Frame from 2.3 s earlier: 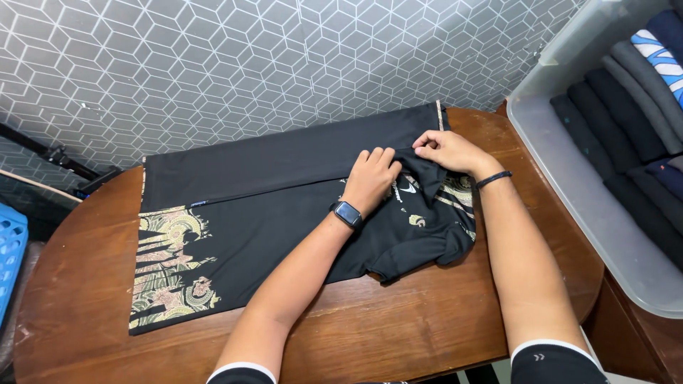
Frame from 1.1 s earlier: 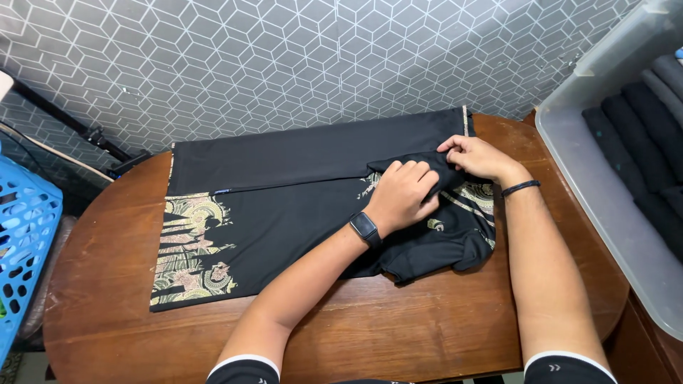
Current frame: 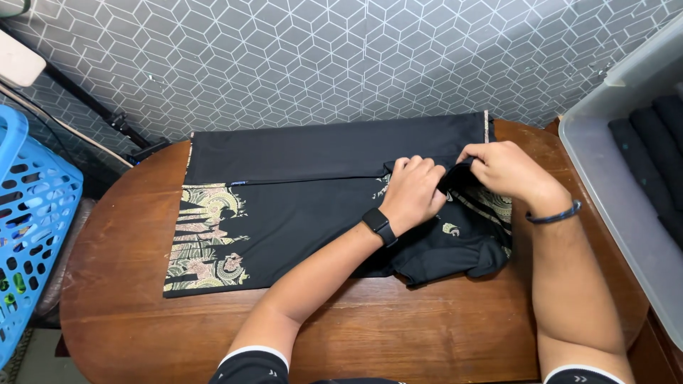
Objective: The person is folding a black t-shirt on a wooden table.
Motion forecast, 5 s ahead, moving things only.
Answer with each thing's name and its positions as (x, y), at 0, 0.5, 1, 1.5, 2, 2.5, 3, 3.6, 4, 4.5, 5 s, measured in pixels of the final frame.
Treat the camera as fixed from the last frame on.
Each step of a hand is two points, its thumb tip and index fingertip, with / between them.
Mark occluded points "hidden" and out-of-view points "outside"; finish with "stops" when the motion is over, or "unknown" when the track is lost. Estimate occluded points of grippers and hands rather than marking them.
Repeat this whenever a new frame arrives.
black t-shirt with gold pattern: (339, 201) (338, 200) (340, 197) (337, 199) (338, 199) (339, 198) (344, 204) (344, 204) (338, 214) stops
left hand: (439, 191)/(441, 176) (427, 159)/(425, 148) (419, 156)/(419, 124) (397, 140)/(401, 135) (408, 155)/(410, 141) (420, 170)/(412, 142) (417, 172)/(416, 143) (312, 242)/(311, 222) (275, 292)/(269, 272) (270, 302)/(265, 274) (259, 293)/(265, 276)
right hand: (474, 163)/(462, 159) (473, 146)/(469, 153) (471, 127)/(458, 128) (473, 127)/(468, 124) (469, 136)/(462, 128) (463, 144)/(469, 123) (433, 159)/(442, 130) (502, 172)/(521, 184) (495, 262)/(510, 270) (482, 268)/(482, 256) (488, 270)/(487, 255)

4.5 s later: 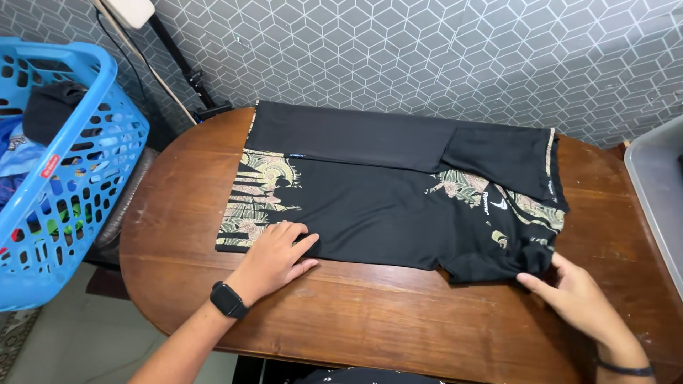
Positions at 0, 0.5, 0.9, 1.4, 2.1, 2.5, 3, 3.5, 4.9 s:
black t-shirt with gold pattern: (391, 192) (392, 194) (392, 196) (407, 175) (400, 158) (407, 155) (408, 156) (388, 156) (392, 159)
left hand: (315, 265)/(315, 238) (306, 254)/(314, 239) (279, 247)/(290, 227) (249, 193)/(250, 192) (273, 121)/(273, 113) (291, 123)/(290, 109) (346, 159)/(345, 137) (333, 162)/(335, 144) (448, 179)/(452, 160)
right hand: (525, 272)/(526, 261) (530, 275)/(531, 260) (557, 273)/(541, 278) (605, 203)/(563, 200) (565, 145)/(544, 136) (529, 145)/(525, 144) (514, 162)/(514, 149) (524, 149)/(537, 148) (520, 152)/(523, 149)

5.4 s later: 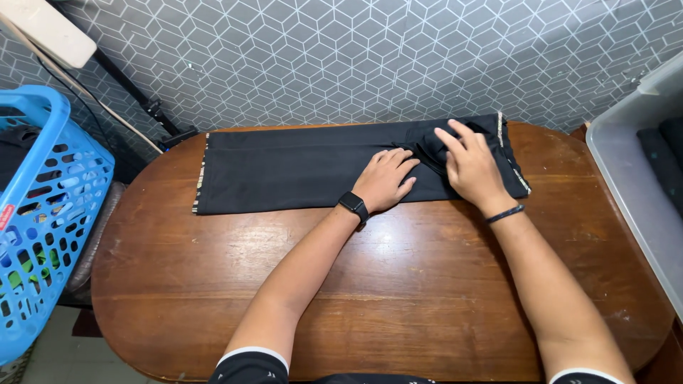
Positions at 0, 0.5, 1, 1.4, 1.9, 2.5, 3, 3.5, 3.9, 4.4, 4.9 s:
left hand: (414, 181)/(417, 161) (415, 181)/(418, 161) (414, 181)/(418, 162) (436, 171)/(436, 169) (434, 160)/(436, 161) (412, 160)/(416, 159) (407, 167)/(410, 160) (408, 167)/(410, 160) (406, 167)/(409, 159) (390, 145)/(393, 141) (396, 145)/(401, 144)
right hand: (450, 154)/(444, 130) (457, 143)/(445, 130) (485, 146)/(474, 122) (487, 132)/(486, 128) (501, 122)/(503, 121) (474, 145)/(486, 139) (466, 120)/(472, 117) (470, 118)/(471, 119) (485, 123)/(482, 117) (475, 127)/(476, 126) (475, 129)/(471, 125)

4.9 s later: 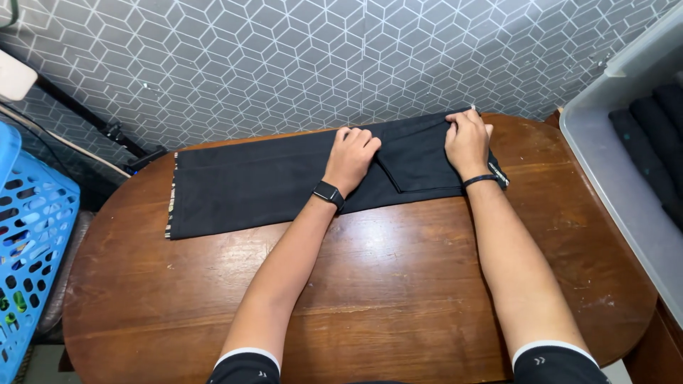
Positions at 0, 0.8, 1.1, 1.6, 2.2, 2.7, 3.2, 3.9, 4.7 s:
black t-shirt with gold pattern: (331, 173) (331, 171) (331, 171) (331, 171) (331, 171) (343, 172) (342, 170) (343, 170) (361, 172)
left hand: (373, 148)/(377, 147) (402, 176)/(397, 143) (403, 177)/(396, 143) (403, 177)/(397, 143) (381, 169)/(363, 132) (184, 167)/(174, 175) (199, 171)/(174, 176) (200, 155)/(192, 162) (278, 141)/(270, 120)
right hand: (451, 124)/(447, 120) (417, 127)/(425, 111) (419, 125)/(433, 109) (402, 136)/(420, 116) (393, 144)/(403, 125) (395, 147)/(405, 127) (395, 147)/(405, 127) (398, 145)/(408, 126) (286, 132)/(276, 144)

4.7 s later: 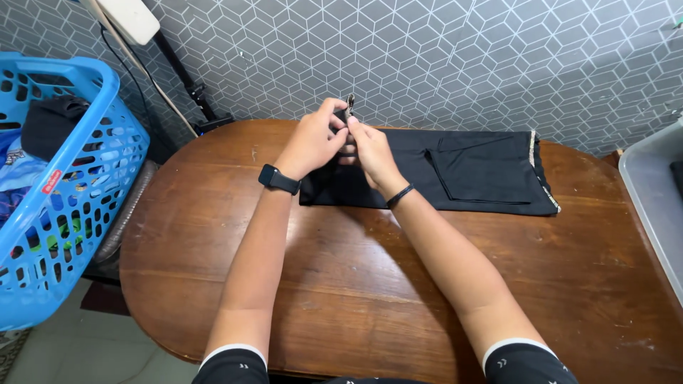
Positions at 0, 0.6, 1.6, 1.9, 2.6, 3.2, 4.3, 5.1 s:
black t-shirt with gold pattern: (422, 173) (435, 171) (467, 168) (466, 168) (465, 170) (428, 181) (420, 186) (422, 185)
left hand: (346, 129)/(344, 107) (339, 129)/(344, 114) (374, 161)/(376, 157) (383, 166)/(381, 164) (388, 162)/(381, 170) (349, 135)/(339, 152) (347, 135)/(337, 123) (347, 135)/(342, 127)
right hand: (352, 122)/(339, 131) (403, 126)/(402, 125) (537, 144)/(543, 150) (544, 137)/(548, 147) (499, 144)/(513, 133) (455, 160)/(474, 144) (477, 154)/(481, 145) (475, 151)/(485, 143)

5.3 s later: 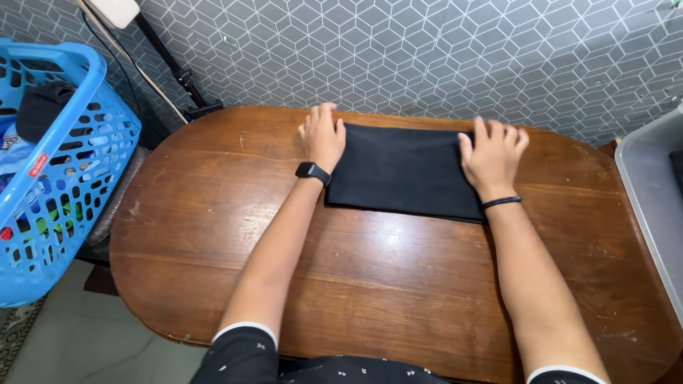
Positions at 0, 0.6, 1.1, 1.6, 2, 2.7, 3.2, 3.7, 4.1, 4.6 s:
black t-shirt with gold pattern: (409, 172) (409, 172) (409, 172) (409, 172) (409, 172) (409, 172) (409, 172) (408, 162) (417, 159) (458, 160)
left hand: (342, 122)/(336, 110) (382, 182)/(380, 146) (389, 202)/(380, 147) (390, 203)/(381, 148) (391, 201)/(382, 148) (390, 201)/(381, 147) (361, 152)/(348, 133) (337, 156)/(326, 159) (354, 125)/(346, 136) (497, 131)/(485, 145)
right hand: (460, 136)/(476, 119) (385, 175)/(391, 144) (445, 164)/(466, 140) (407, 194)/(417, 161) (436, 176)/(455, 150) (463, 113)/(425, 128) (458, 118)/(423, 134) (464, 117)/(425, 127) (464, 116)/(427, 130) (460, 133)/(444, 140)

